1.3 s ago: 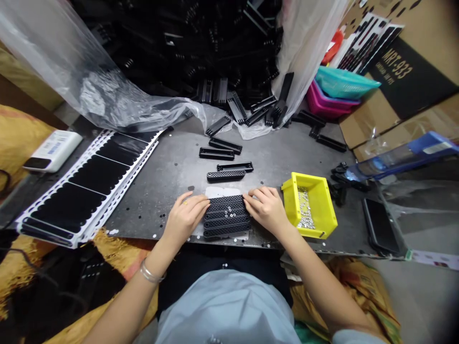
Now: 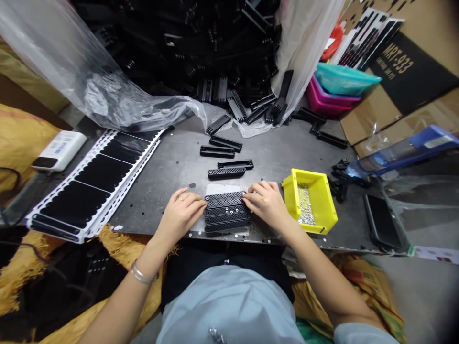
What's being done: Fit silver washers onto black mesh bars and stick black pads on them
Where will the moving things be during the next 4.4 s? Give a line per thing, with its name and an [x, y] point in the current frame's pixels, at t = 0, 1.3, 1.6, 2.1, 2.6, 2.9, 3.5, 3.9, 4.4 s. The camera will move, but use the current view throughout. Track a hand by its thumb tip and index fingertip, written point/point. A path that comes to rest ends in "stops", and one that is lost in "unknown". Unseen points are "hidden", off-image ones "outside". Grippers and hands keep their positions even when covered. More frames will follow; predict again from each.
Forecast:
left hand: [205, 205]/[208, 206] [200, 213]/[211, 209] [202, 212]/[209, 211] [217, 214]/[219, 213] [202, 221]/[211, 215] [202, 222]/[211, 214] [196, 224]/[212, 213] [196, 228]/[209, 208] [223, 236]/[203, 192]
right hand: [242, 199]/[241, 201] [244, 220]/[243, 217] [246, 219]/[250, 212] [235, 212]/[237, 214] [249, 220]/[247, 218] [244, 221]/[242, 217] [205, 235]/[206, 230] [207, 234]/[206, 226] [206, 223]/[212, 224]

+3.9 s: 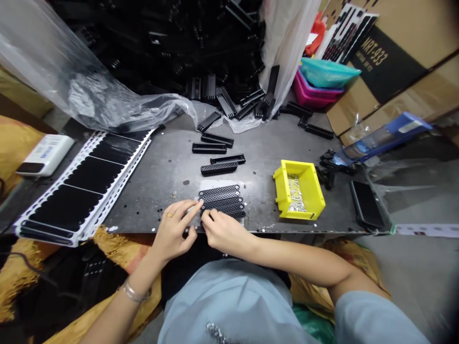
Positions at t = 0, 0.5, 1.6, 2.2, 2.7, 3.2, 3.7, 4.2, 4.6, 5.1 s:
sheet of black adhesive pads: [85, 183] [85, 183] [85, 183] [85, 183] [85, 183] [85, 183] [85, 183] [77, 186] [52, 153] [175, 251]
left hand: [192, 223]/[204, 201] [219, 229]/[197, 187] [218, 219]/[198, 181] [215, 227]/[206, 196] [216, 222]/[221, 214] [200, 226]/[206, 223] [204, 229]/[209, 228] [117, 177]/[121, 177] [82, 185]/[69, 170] [141, 301]/[151, 266]
right hand: [204, 227]/[202, 220] [202, 217]/[208, 218] [292, 201]/[289, 202] [271, 202]/[267, 198] [228, 217]/[223, 214] [246, 220]/[240, 214] [247, 220]/[241, 216] [250, 223]/[247, 220] [247, 239]/[241, 235] [217, 296]/[204, 290]

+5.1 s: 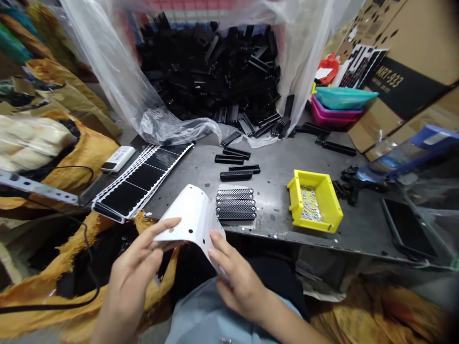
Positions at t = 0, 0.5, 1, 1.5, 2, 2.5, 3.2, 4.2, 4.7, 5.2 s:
sheet of black adhesive pads: [194, 218] [234, 273] [218, 245] [213, 245] [218, 248] stops
black adhesive pad: hidden hidden hidden [295, 238] [223, 220] [224, 224] [236, 218] stops
black adhesive pad: hidden hidden hidden hidden hidden hidden hidden [351, 245] [276, 219] [227, 215]
left hand: [168, 242]/[176, 225] [244, 239]/[242, 218] [277, 226]/[279, 229] [271, 224]/[280, 224] [212, 212]/[214, 214] [216, 214]/[217, 219] [216, 211]/[214, 216] [260, 218]/[255, 194] [261, 216]/[250, 186] [213, 209]/[216, 212]
right hand: [222, 276]/[211, 253] [264, 233]/[267, 228] [290, 237]/[290, 225] [305, 236]/[299, 231] [228, 219]/[224, 216] [223, 218]/[220, 215] [262, 215]/[256, 208] [339, 242]/[347, 236] [269, 217]/[264, 208] [228, 210]/[222, 209]

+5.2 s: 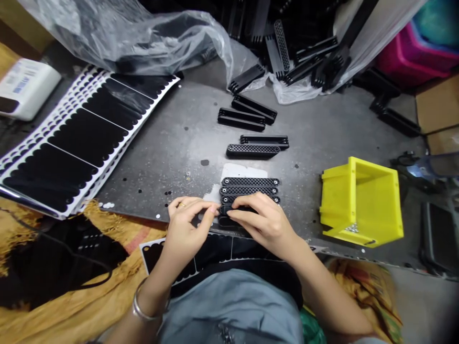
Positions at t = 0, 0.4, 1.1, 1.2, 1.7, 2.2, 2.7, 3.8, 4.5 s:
sheet of black adhesive pads: [219, 251] [219, 251] [219, 251] [216, 253] [223, 245] [231, 250] [231, 250] [227, 253] [234, 247]
black adhesive pad: [231, 211] [232, 211] [240, 208] stops
black adhesive pad: hidden hidden hidden hidden [342, 263] [236, 201] [233, 201] [247, 199] [247, 199]
left hand: [212, 207]/[217, 210] [219, 207]/[216, 212] [259, 239]/[266, 233] [282, 250]/[291, 241] [272, 238]/[285, 233] [212, 201]/[215, 199] [220, 197]/[219, 204] [288, 253]/[292, 250] [232, 204]/[235, 203]
right hand: [238, 217]/[228, 215] [244, 221]/[237, 213] [300, 243]/[293, 235] [310, 253]/[301, 247] [358, 295]/[356, 277] [243, 209]/[235, 205] [235, 206]/[228, 205] [313, 256]/[306, 245] [274, 206]/[267, 192]

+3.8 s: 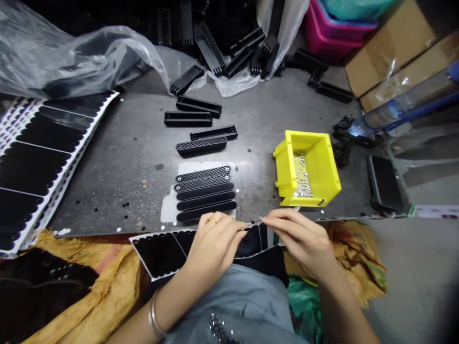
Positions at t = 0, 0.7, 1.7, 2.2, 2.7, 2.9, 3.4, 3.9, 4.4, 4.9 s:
sheet of black adhesive pads: [197, 249] [197, 241] [197, 241] [204, 248] [214, 242] [216, 241] [204, 242] [214, 243] stops
black adhesive pad: hidden hidden hidden hidden [241, 227] [238, 227] [263, 196] [186, 181] [200, 177] [204, 175]
left hand: [245, 233]/[250, 229] [185, 201]/[189, 199] [175, 188]/[175, 196] [239, 238]/[247, 225] [228, 221]/[233, 233] [229, 220]/[234, 232] [228, 218]/[232, 210] [172, 178]/[182, 181] [177, 179]/[180, 185] [182, 182]/[180, 174]
right hand: [269, 230]/[257, 222] [220, 193]/[208, 182] [218, 180]/[214, 181] [267, 233]/[256, 231] [245, 242]/[239, 228] [244, 237]/[240, 224] [256, 198]/[251, 183] [186, 181]/[184, 184] [214, 175]/[209, 172] [234, 166]/[228, 158]

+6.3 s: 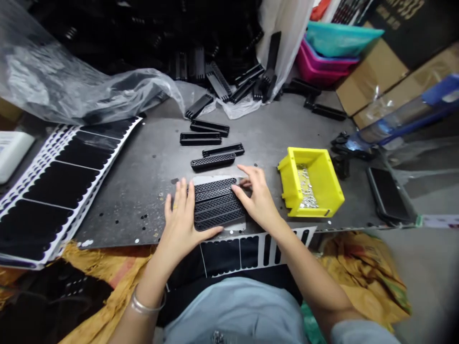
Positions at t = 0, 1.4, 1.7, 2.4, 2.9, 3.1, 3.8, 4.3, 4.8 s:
sheet of black adhesive pads: [233, 254] [233, 254] [233, 254] [233, 254] [214, 259] [215, 260] [221, 258] stops
black adhesive pad: hidden [204, 230] [205, 229] [225, 220] stops
black adhesive pad: hidden hidden hidden hidden [276, 230] [273, 233] [245, 212] [206, 217] [217, 213]
left hand: [220, 227]/[191, 182] [189, 230]/[194, 230] [197, 228]/[198, 236] [225, 233]/[226, 231] [267, 232]/[271, 241] [266, 228]/[265, 243] [228, 230]/[230, 224] [193, 218]/[196, 225] [194, 218]/[192, 226]
right hand: [241, 188]/[241, 169] [206, 233]/[205, 231] [212, 236]/[209, 229] [283, 230]/[273, 219] [277, 239]/[274, 221] [277, 240]/[276, 225] [256, 217]/[249, 205] [206, 224]/[202, 222] [239, 210]/[231, 207]

